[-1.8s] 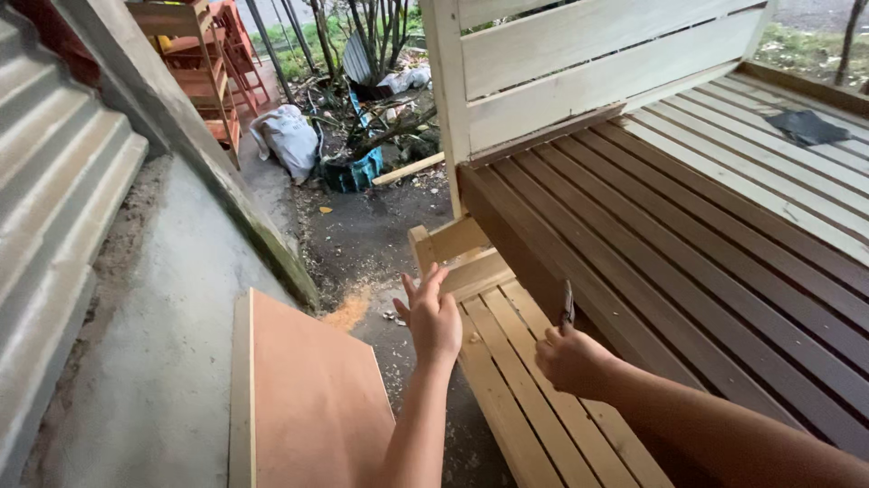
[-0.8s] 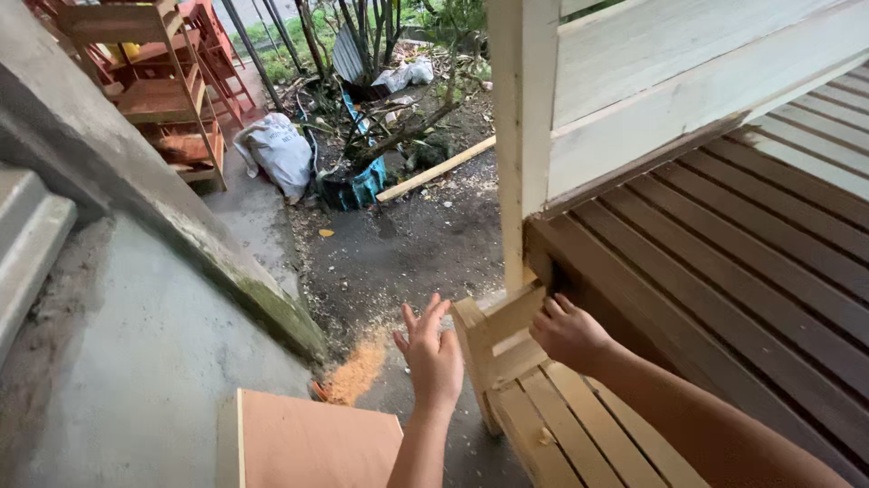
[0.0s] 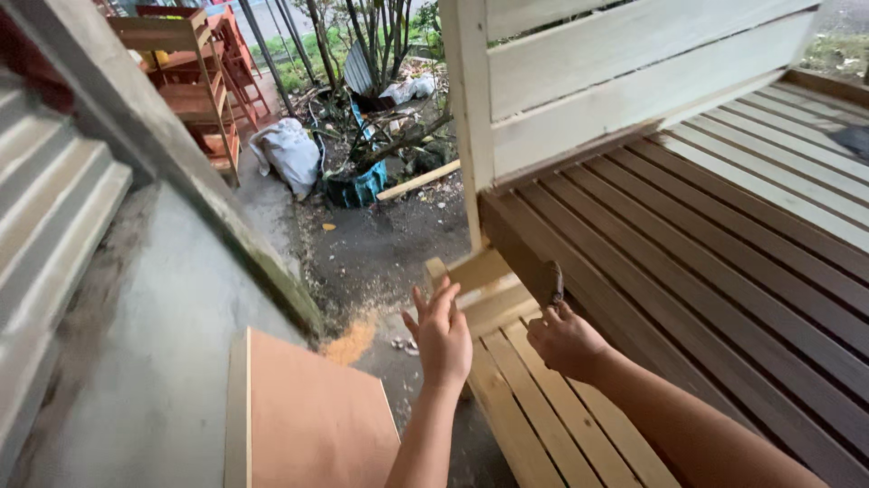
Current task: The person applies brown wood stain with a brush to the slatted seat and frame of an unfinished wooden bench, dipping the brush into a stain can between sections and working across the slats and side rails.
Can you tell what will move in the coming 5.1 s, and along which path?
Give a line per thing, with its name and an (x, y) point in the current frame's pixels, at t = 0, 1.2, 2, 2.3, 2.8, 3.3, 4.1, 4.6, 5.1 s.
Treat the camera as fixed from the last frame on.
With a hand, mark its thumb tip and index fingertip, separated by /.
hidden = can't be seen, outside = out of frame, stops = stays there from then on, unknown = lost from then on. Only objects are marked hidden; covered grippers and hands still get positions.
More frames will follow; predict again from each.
paintbrush with orange handle: (557, 298) (518, 260) (531, 292) (568, 336) (565, 324) (506, 240) (503, 258) (502, 264) (518, 163)
left hand: (454, 309)/(455, 286) (408, 286)/(410, 266) (428, 309)/(431, 286) (454, 333)/(457, 306) (445, 335)/(447, 309) (407, 310)/(413, 289) (407, 307)/(412, 287) (408, 305)/(413, 284) (412, 277)/(417, 258)
right hand: (545, 354)/(543, 333) (514, 305)/(510, 291) (531, 346)/(526, 328) (566, 396)/(561, 371) (563, 385)/(551, 358) (505, 277)/(501, 275) (496, 289)/(495, 282) (497, 287)/(489, 278) (507, 192)/(508, 183)

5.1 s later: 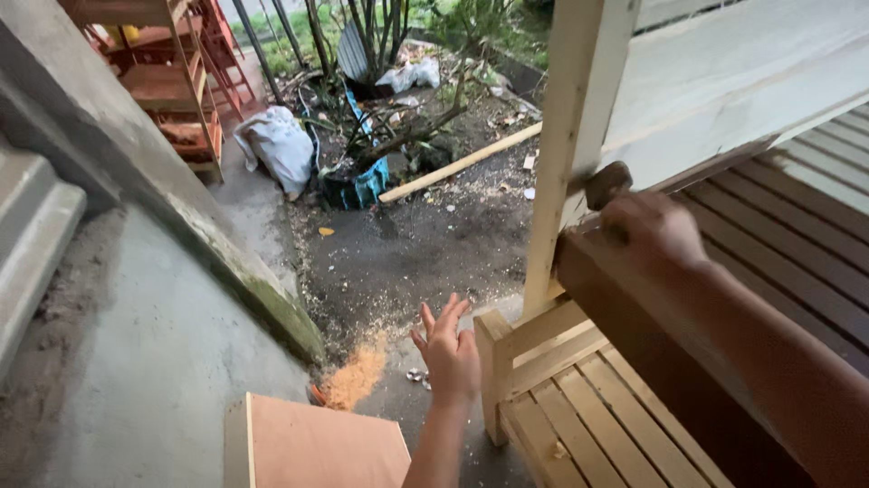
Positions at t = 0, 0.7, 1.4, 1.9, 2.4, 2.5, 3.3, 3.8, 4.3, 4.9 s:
paintbrush with orange handle: (618, 192) outside hidden hidden hidden hidden hidden hidden hidden hidden
left hand: (462, 331)/(465, 304) (824, 364)/(843, 315) outside outside unknown
right hand: (600, 230)/(602, 218) outside unknown

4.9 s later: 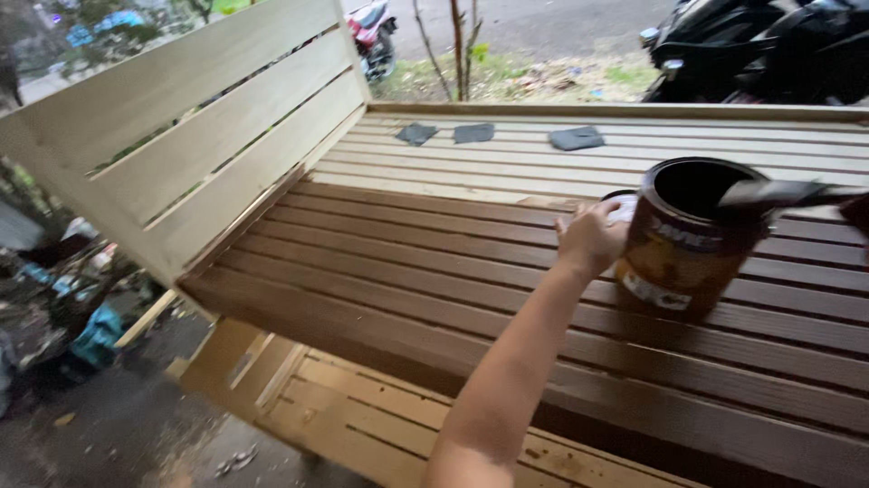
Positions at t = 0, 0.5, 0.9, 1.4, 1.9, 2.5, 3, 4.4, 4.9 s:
paintbrush with orange handle: (804, 194) (786, 191) (616, 130) (267, 209) (109, 162) (97, 118) (193, 247) (223, 266) (221, 253)
left hand: (636, 215)/(624, 195) (615, 216)/(611, 196) (478, 223)/(476, 200) (203, 282)/(200, 267) (87, 280)/(71, 263) (73, 269)/(57, 253) (87, 277)/(78, 263) (92, 300)/(90, 287) (92, 311)/(92, 300)
right hand: (815, 169)/(827, 170) (764, 177)/(769, 178) (605, 169)/(608, 168) (280, 210)/(278, 207) (127, 187)/(121, 178) (118, 137)/(108, 128) (201, 250)/(194, 246) (238, 272)/(237, 266) (233, 256)/(238, 254)

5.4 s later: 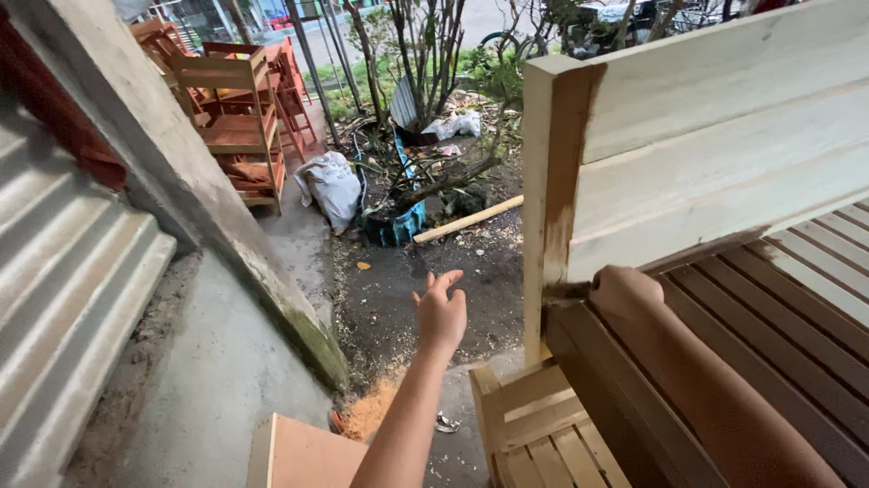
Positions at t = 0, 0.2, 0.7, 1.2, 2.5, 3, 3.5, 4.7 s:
paintbrush with orange handle: (584, 289) (579, 294) (572, 293) (571, 290) (573, 299) (628, 195) (587, 322) (591, 286)
left hand: (455, 289)/(460, 273) (457, 293)/(463, 277) (461, 288)/(466, 273) (455, 290)/(460, 274) (469, 289)/(474, 275) (467, 286)/(473, 270) (479, 295)/(483, 280) (486, 291)/(490, 275)
right hand: (594, 294)/(602, 302) (588, 294)/(607, 304) (585, 288)/(601, 296) (583, 288)/(593, 295) (587, 277)/(600, 289) (637, 209)/(644, 204) (591, 338)/(595, 332) (596, 285)/(611, 304)

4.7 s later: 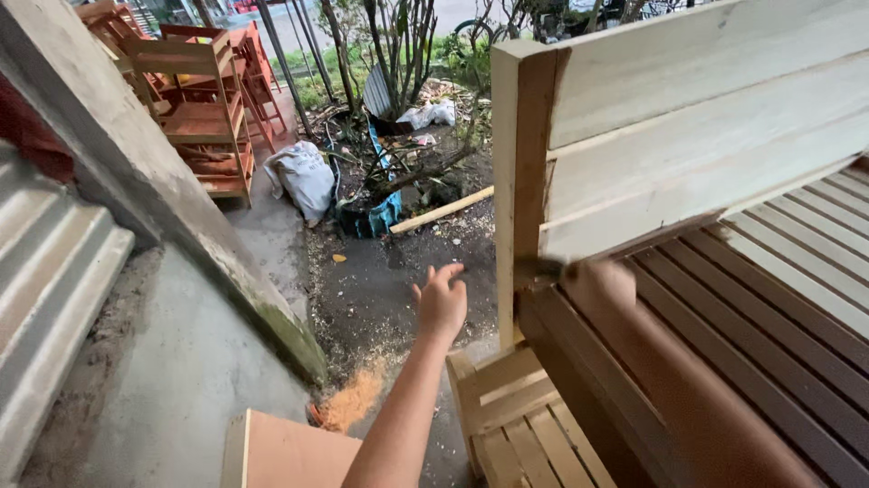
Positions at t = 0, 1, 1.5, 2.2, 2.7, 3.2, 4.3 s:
paintbrush with orange handle: (559, 270) (550, 269) (563, 227) (549, 300) (583, 282) (570, 230) (582, 129)
left hand: (458, 277)/(462, 262) (464, 274)/(466, 257) (472, 275)/(465, 248) (440, 293)/(440, 273) (439, 283)/(444, 264) (450, 274)/(455, 256) (450, 233)/(427, 186)
right hand: (564, 269)/(579, 286) (556, 269)/(569, 280) (573, 236)/(582, 243) (545, 303)/(541, 319) (582, 274)/(580, 298) (584, 236)/(576, 251) (591, 145)/(596, 139)

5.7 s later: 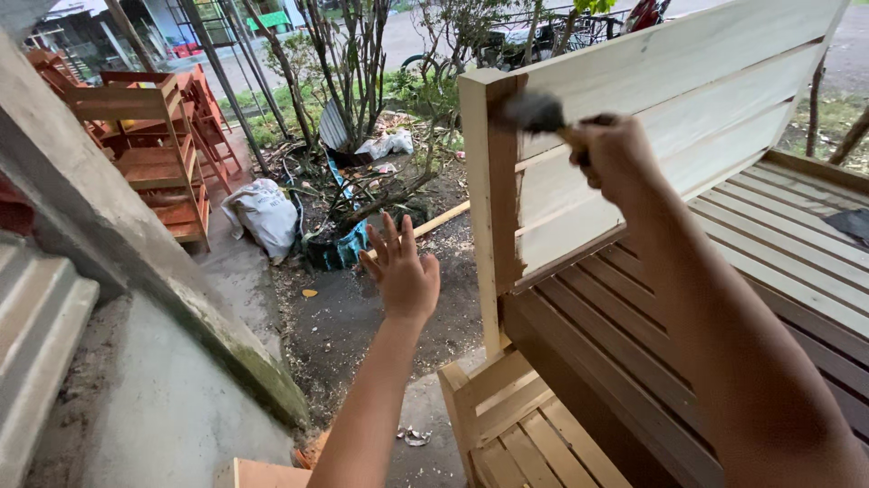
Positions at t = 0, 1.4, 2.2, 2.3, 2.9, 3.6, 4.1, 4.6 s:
paintbrush with orange handle: (559, 127) (546, 289) (539, 298) (539, 294) (557, 141) (565, 129) (541, 281) (537, 286)
left hand: (426, 250)/(403, 208) (425, 291)/(403, 257) (436, 295)/(417, 261) (439, 293)/(420, 259) (436, 260)/(414, 224) (428, 265)/(412, 231) (432, 282)/(415, 250) (436, 280)/(418, 249)
right hand: (570, 125)/(566, 138) (550, 298)/(551, 307) (540, 300)/(537, 306) (540, 294)/(539, 301) (587, 160)/(573, 152) (587, 142)/(575, 143) (554, 287)/(548, 289) (547, 283)/(540, 295)

